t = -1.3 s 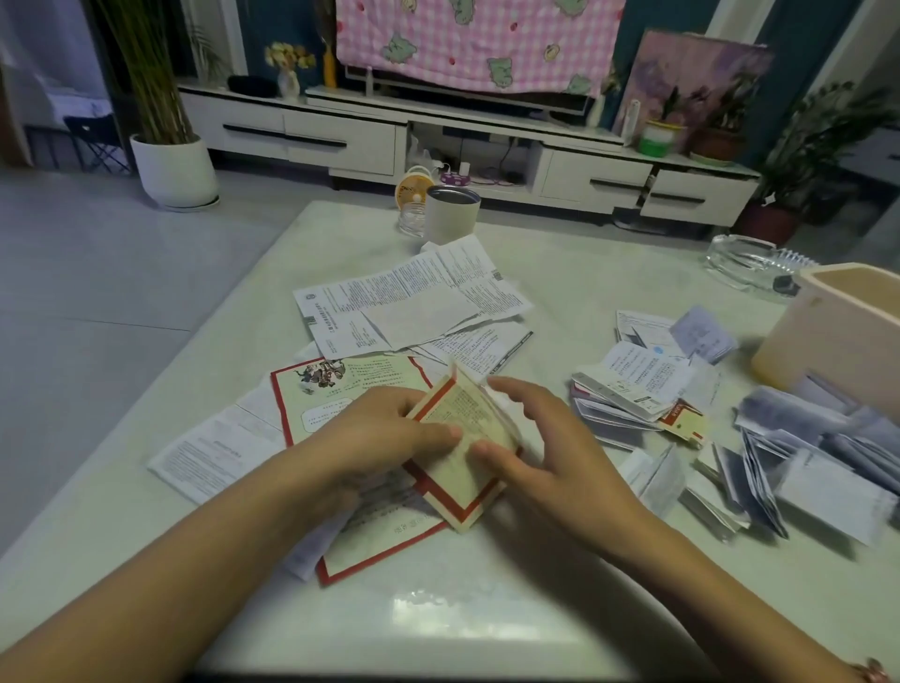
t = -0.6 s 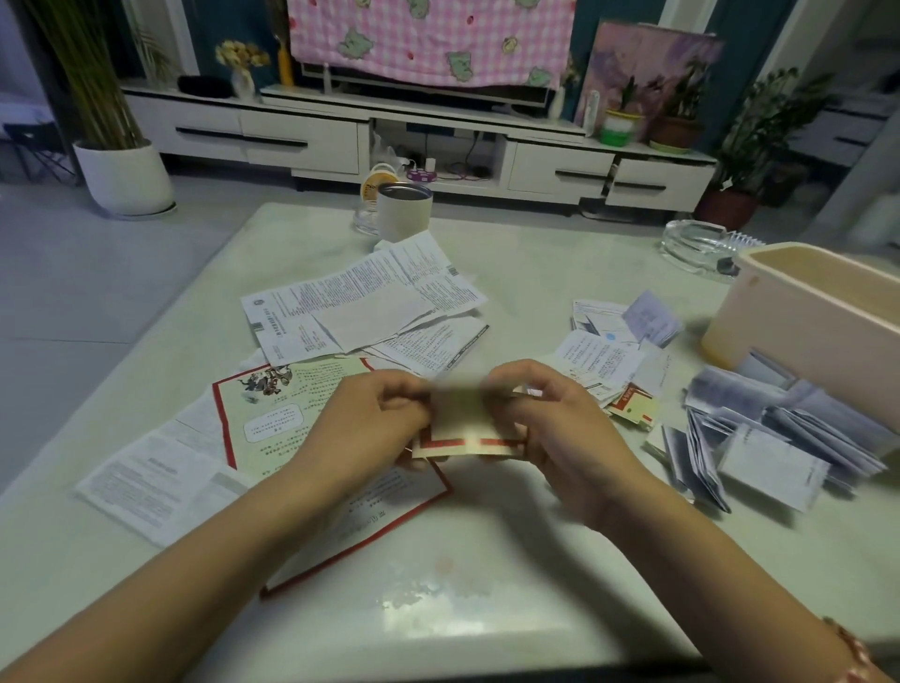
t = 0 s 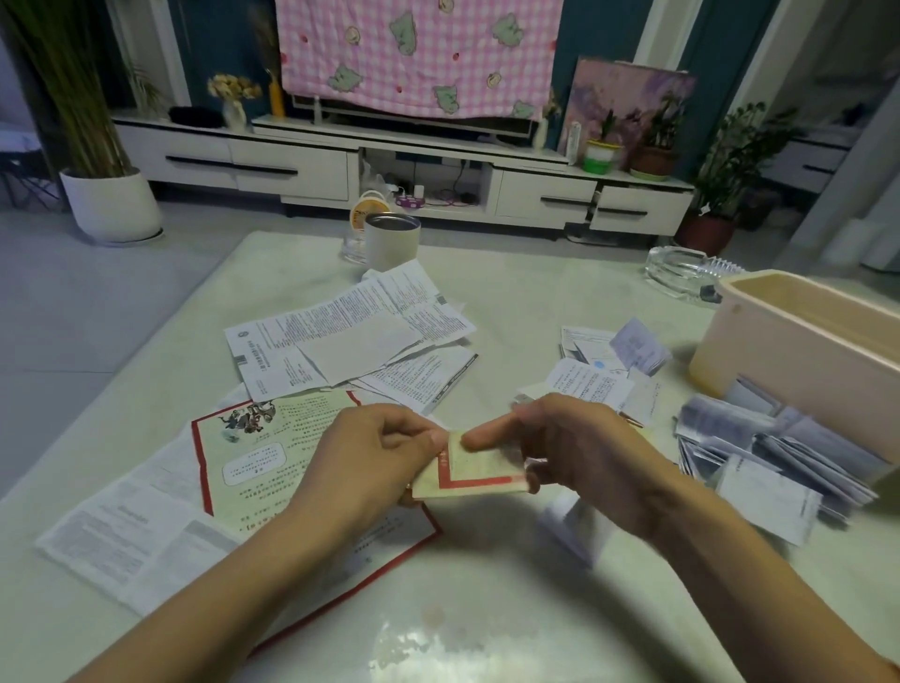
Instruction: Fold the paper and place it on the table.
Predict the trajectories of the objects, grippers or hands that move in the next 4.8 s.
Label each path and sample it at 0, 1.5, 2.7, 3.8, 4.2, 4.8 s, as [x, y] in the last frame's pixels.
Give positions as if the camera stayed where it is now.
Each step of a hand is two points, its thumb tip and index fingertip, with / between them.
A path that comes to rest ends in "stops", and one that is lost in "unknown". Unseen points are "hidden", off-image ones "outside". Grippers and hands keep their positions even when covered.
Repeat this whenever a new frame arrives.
yellowish leaflet with red border: [471, 469] [582, 417] stops
illustrated pale green leaflet with red border: [281, 472] [286, 512] [376, 398] [401, 418] [401, 445] [453, 497]
long white printed instruction sheet: [138, 535] [188, 566] [180, 532] stops
left hand: [441, 429]/[451, 441] [196, 582]/[144, 435] [210, 326]/[202, 319] [376, 394]/[413, 373] [401, 442]/[413, 404] [386, 408]/[440, 450]
right hand: [497, 425]/[467, 453] [330, 556]/[322, 529] [420, 407]/[397, 400] [434, 458]/[396, 428] [442, 435]/[446, 376] [484, 460]/[491, 480]

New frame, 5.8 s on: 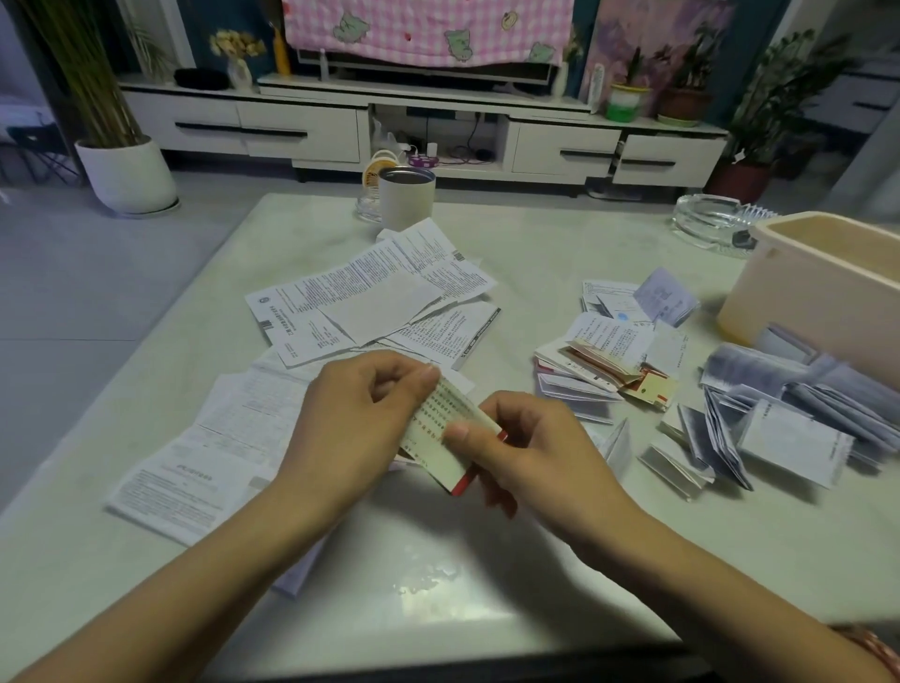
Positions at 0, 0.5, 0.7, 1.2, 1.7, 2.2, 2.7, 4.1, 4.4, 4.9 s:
illustrated pale green leaflet with red border: [447, 431] [568, 309] [593, 361] stops
long white printed instruction sheet: [225, 458] [225, 458] [225, 458] [225, 458] [278, 470] [299, 482] [350, 346] hidden hidden outside
left hand: [432, 365]/[444, 384] [463, 357]/[468, 379] [455, 360]/[462, 383] [342, 379]/[364, 379] [277, 442]/[238, 398] [305, 464]/[285, 451] [294, 370]/[279, 356] outside/[230, 281] outside/[180, 223] [126, 173]/[259, 223]
right hand: [446, 421]/[459, 445] [596, 308]/[587, 324] [624, 345]/[618, 349] [626, 333]/[622, 329] [412, 505]/[394, 452] [399, 524]/[369, 498] [451, 385]/[436, 380] outside [129, 85]/[129, 58] [307, 250]/[348, 212]

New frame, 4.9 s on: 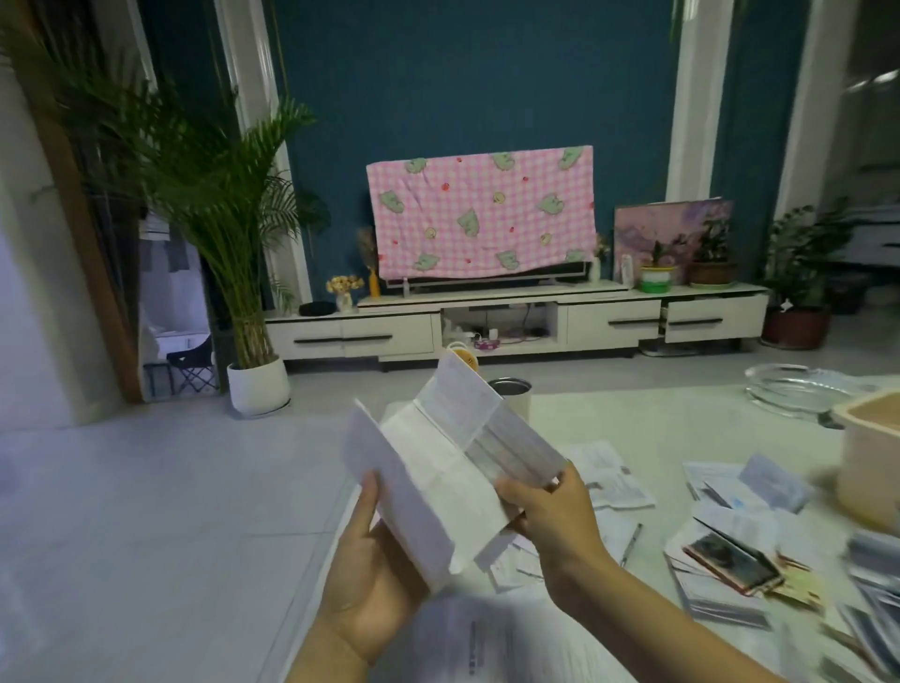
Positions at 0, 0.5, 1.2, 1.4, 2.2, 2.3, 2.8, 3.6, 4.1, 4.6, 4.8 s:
long white printed instruction sheet: [447, 465] [511, 479] [510, 541] [508, 552] [467, 546] [468, 539] [488, 517] [524, 527] [552, 544] [558, 541] [529, 521]
left hand: [416, 459]/[460, 467] [484, 474]/[543, 494] [447, 570]/[454, 559] [422, 573]/[425, 564] [411, 545]/[426, 527] [416, 539]/[432, 520] [429, 505]/[445, 495] [520, 529]/[524, 522] [530, 537]/[535, 526] [519, 520]/[537, 515] [510, 486]/[568, 495]
right hand: [495, 485]/[518, 453] [571, 480]/[592, 455] [594, 522]/[591, 512] [623, 518]/[614, 513] [601, 609]/[557, 563] [592, 582]/[570, 548] [593, 536]/[572, 495] [583, 550]/[556, 482] [576, 534]/[568, 523] [604, 482]/[572, 493] [540, 546]/[526, 495]

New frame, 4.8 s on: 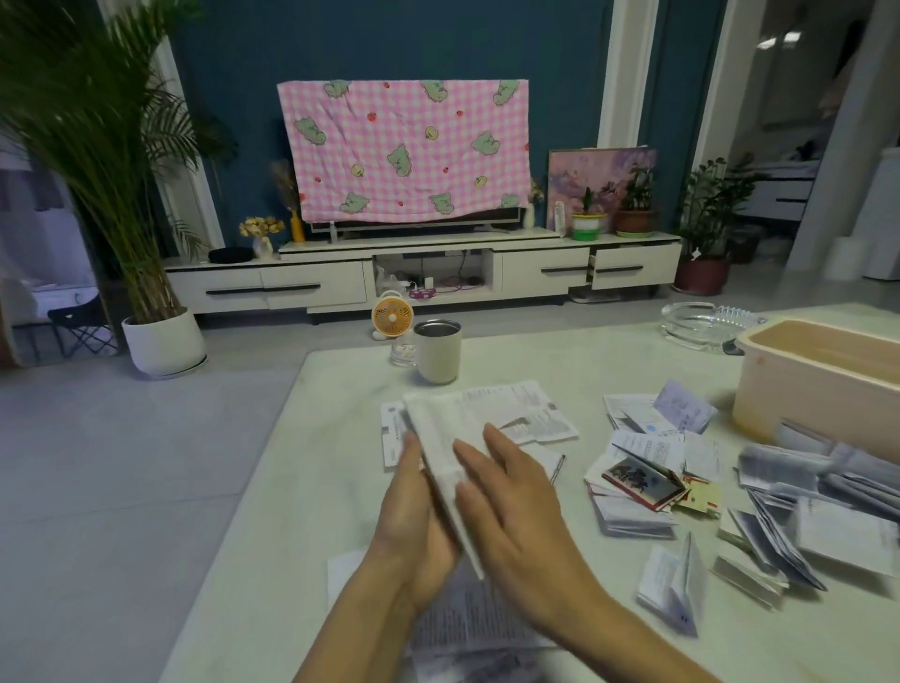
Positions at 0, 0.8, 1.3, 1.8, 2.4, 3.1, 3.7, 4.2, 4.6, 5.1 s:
long white printed instruction sheet: [444, 458] [540, 506] [591, 463] [632, 474] [628, 486] [637, 486] stops
small white printed leaflet: [467, 620] [467, 620] [467, 620] [467, 620] [467, 620] [442, 577] [472, 528] [471, 520] [483, 517] [486, 510]
left hand: [428, 424]/[490, 428] [519, 486]/[507, 445] [535, 461]/[547, 468] [497, 473]/[516, 464] [449, 501]/[460, 490] [464, 609]/[432, 505] [432, 484]/[392, 459] [443, 490]/[426, 463] [460, 488]/[463, 489] [437, 466]/[447, 487]
right hand: [456, 483]/[446, 431] [524, 486]/[527, 481] [600, 440]/[596, 448] [644, 460]/[648, 448] [629, 509]/[610, 467] [462, 599]/[436, 518] [473, 481]/[477, 483] [491, 468]/[497, 436] [494, 495]/[497, 493] [502, 499]/[515, 490]

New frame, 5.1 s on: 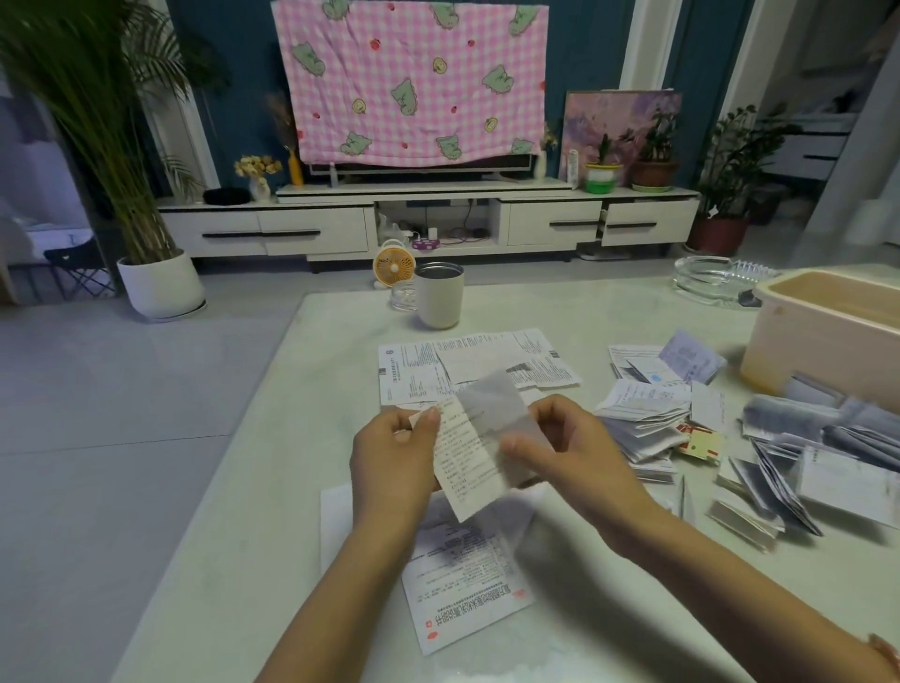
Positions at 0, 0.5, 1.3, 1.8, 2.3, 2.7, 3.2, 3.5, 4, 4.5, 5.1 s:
small white printed leaflet: [478, 444] [472, 467] [621, 423] [616, 437] [631, 424] stops
white leaflet with red logos: [461, 577] [461, 577] [461, 577] [458, 566] [456, 565] [446, 562] [398, 501] [395, 482] [369, 516] [375, 533] [423, 464]
left hand: [431, 404]/[440, 425] [461, 409]/[474, 426] [489, 404]/[501, 403] [464, 521]/[438, 436] [464, 600]/[414, 463] [463, 600]/[418, 471] [420, 458]/[421, 444] [395, 458]/[392, 445] [367, 489]/[369, 469] [369, 506]/[382, 491] [364, 432]/[375, 433]
right hand: [496, 439]/[510, 431] [471, 446]/[450, 423] [631, 437]/[621, 427] [632, 430]/[597, 422] [463, 566]/[434, 470] [454, 575]/[425, 489] [429, 465]/[429, 472] [432, 443]/[423, 427] [453, 483]/[405, 479] [443, 485]/[401, 467] [449, 448]/[446, 442]

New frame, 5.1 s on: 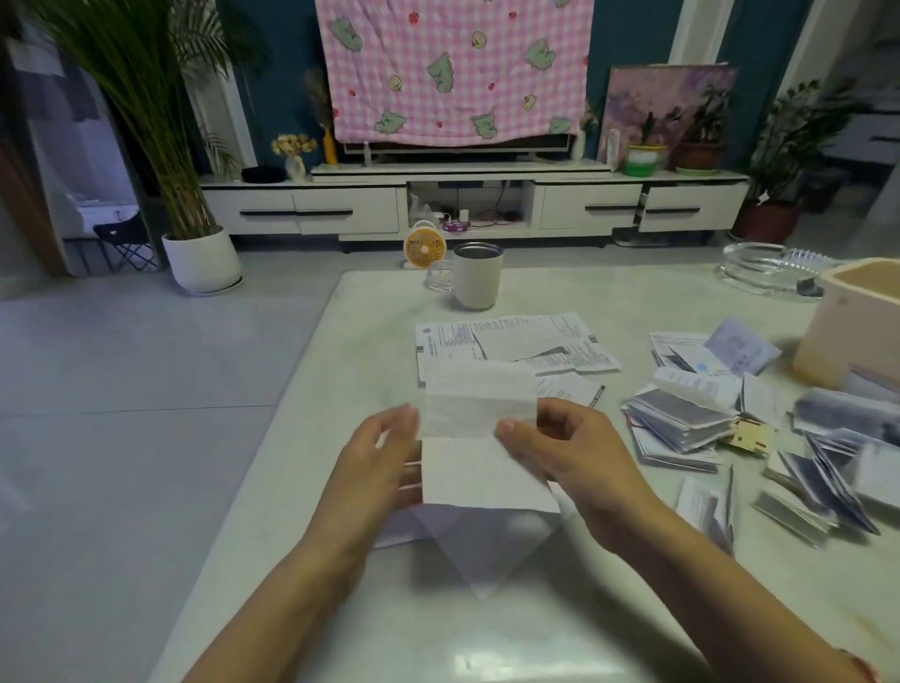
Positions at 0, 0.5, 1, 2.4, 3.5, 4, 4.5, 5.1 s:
white leaflet with red logos: [481, 437] [483, 473] [496, 479] [462, 483] [669, 409] [693, 382] stops
plain white paper sheet: [485, 546] [485, 546] [485, 546] [485, 546] [485, 546] [526, 511] [485, 521] [503, 446]
left hand: [417, 404]/[424, 407] [464, 454]/[470, 427] [455, 443]/[467, 455] [451, 433]/[448, 472] [496, 394]/[516, 398] [523, 501]/[488, 437] [518, 553]/[467, 440] [456, 418]/[454, 461]
right hand: [498, 425]/[494, 419] [486, 479]/[478, 434] [503, 431]/[511, 437] [482, 485]/[469, 486] [682, 419]/[658, 422] [704, 359]/[662, 350] [516, 532]/[487, 456] [524, 460]/[511, 453]

